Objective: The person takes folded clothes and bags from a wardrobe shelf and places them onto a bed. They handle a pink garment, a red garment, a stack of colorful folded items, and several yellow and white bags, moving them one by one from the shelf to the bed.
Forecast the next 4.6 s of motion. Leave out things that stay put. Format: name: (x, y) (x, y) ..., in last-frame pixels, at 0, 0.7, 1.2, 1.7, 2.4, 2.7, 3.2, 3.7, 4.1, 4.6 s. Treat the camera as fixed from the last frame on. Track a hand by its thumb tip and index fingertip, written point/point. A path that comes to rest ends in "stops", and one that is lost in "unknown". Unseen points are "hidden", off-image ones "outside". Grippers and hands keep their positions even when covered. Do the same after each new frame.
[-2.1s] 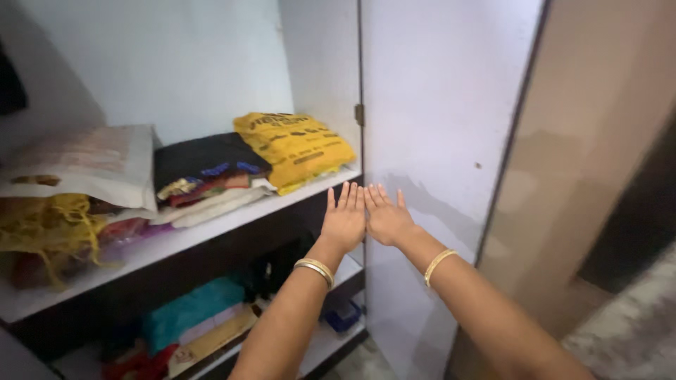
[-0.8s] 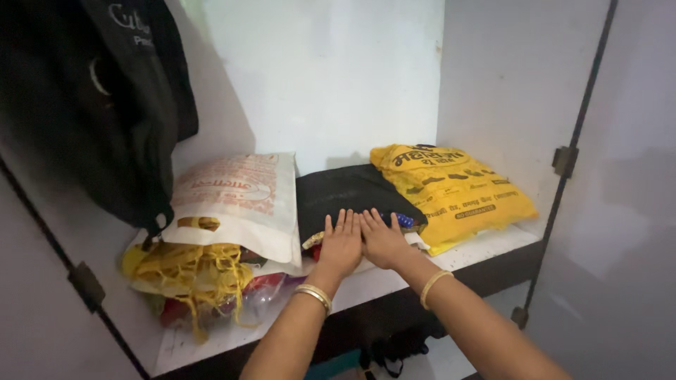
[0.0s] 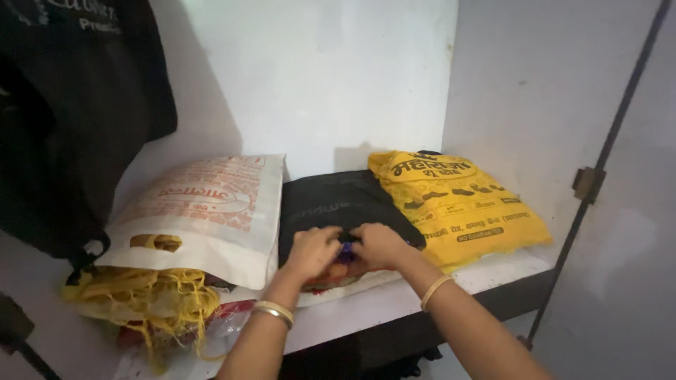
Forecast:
black bag of colorful folded clothes: (343, 216) (332, 219) (331, 220) (336, 223) (335, 215) (340, 217) (353, 213) (401, 185) (532, 212) outside
left hand: (337, 244)/(338, 230) (302, 217)/(287, 216) (284, 222)/(266, 239) (290, 222)/(263, 221) (293, 202)/(279, 217) (309, 208)/(302, 215) (306, 192)/(313, 203) (341, 137)/(362, 144) (433, 162)/(473, 174) (583, 187)/(594, 196)
right hand: (356, 248)/(354, 233) (374, 226)/(395, 223) (372, 225)/(392, 237) (376, 223)/(395, 235) (392, 199)/(393, 208) (382, 217)/(382, 213) (398, 163)/(390, 169) (465, 127)/(440, 137) (671, 155)/(642, 162) outside

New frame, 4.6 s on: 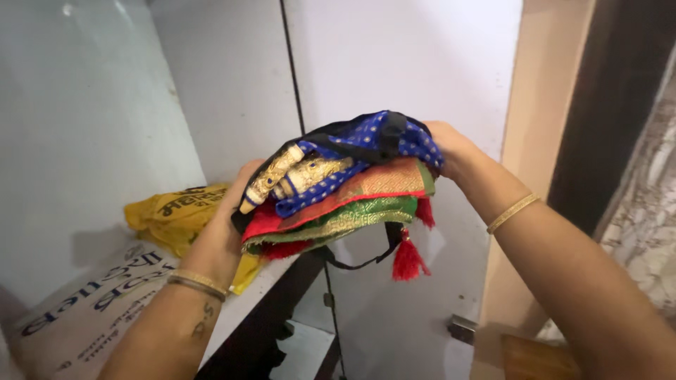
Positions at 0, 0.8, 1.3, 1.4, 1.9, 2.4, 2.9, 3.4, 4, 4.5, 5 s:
black bag of colorful folded clothes: (338, 182) (419, 182) (462, 180) (468, 181) (515, 201) (584, 173) outside outside outside hidden hidden
left hand: (262, 161)/(272, 165) (341, 154)/(333, 149) (389, 154)/(371, 155) (394, 158)/(377, 157) (439, 169)/(451, 170) (498, 134)/(523, 134) (571, 144)/(585, 148) (671, 165)/outside outside outside unknown
right hand: (401, 127)/(393, 136) (496, 130)/(484, 140) (544, 130)/(537, 134) (552, 130)/(543, 133) (614, 144)/(607, 155) outside outside outside unknown

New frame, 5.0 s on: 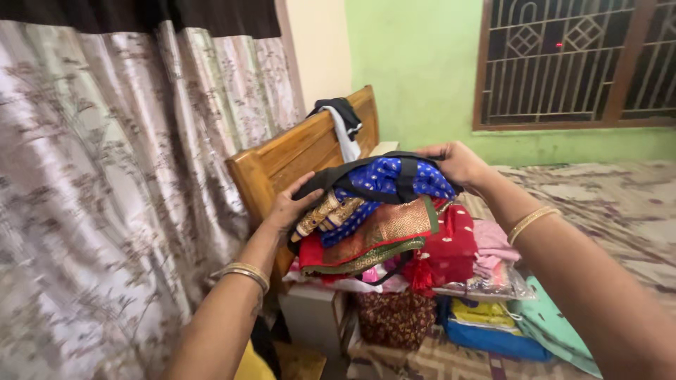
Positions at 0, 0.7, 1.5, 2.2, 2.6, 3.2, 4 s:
black bag of colorful folded clothes: (372, 209) (425, 170) (450, 211) (445, 212) (439, 214) stops
left hand: (320, 194)/(315, 175) (386, 168)/(384, 153) (415, 245)/(414, 225) (450, 237)/(443, 226) (446, 243)/(440, 228) (446, 238)/(441, 226) (401, 231)/(391, 207)
right hand: (421, 168)/(409, 159) (469, 150)/(459, 142) (482, 235)/(469, 224) (445, 237)/(451, 228) (443, 242)/(449, 232) (443, 244)/(450, 232) (398, 227)/(393, 209)

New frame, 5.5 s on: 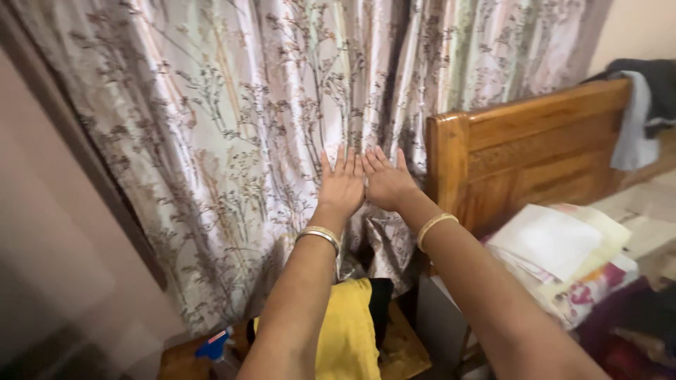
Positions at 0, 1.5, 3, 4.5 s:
left hand: (359, 178)/(357, 156) (126, 244)/(103, 208) outside outside
right hand: (365, 186)/(366, 158) (137, 245)/(117, 205) outside outside

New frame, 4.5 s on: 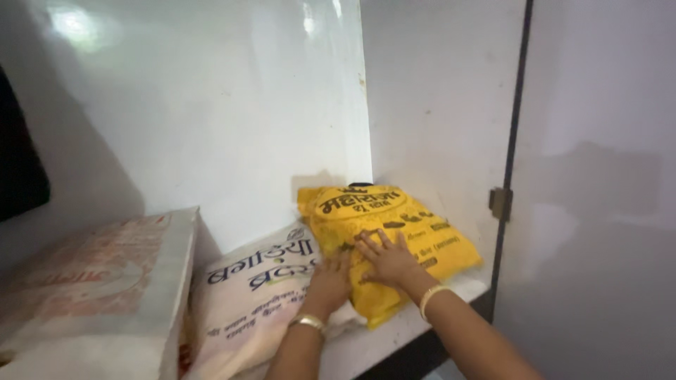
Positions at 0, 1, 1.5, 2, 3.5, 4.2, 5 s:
yellow printed bag with black handles: (386, 243) (380, 246) (374, 239) (375, 245) (381, 242) (422, 244) (454, 288)
left hand: (348, 274)/(346, 249) (331, 236)/(327, 239) (338, 233)/(333, 224) (340, 235)/(333, 228) (346, 246)/(343, 233) (363, 261)/(367, 234) (410, 300)/(395, 259)
right hand: (360, 278)/(357, 242) (347, 212)/(354, 196) (382, 195)/(398, 195) (378, 203)/(399, 205) (404, 204)/(418, 201) (470, 235)/(474, 224) (534, 317)/(542, 300)

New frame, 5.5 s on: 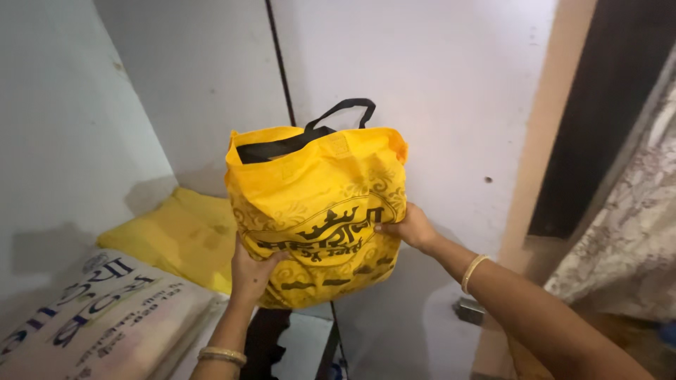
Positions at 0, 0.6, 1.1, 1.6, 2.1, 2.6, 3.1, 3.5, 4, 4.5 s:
yellow printed bag with black handles: (319, 220) (443, 239) (575, 243) outside outside outside outside hidden hidden hidden
left hand: (289, 250)/(262, 225) (408, 265)/(389, 241) (523, 260)/(500, 232) (616, 250)/(596, 215) outside outside outside outside unknown
right hand: (378, 230)/(379, 215) (513, 258)/(515, 240) outside outside outside outside unknown

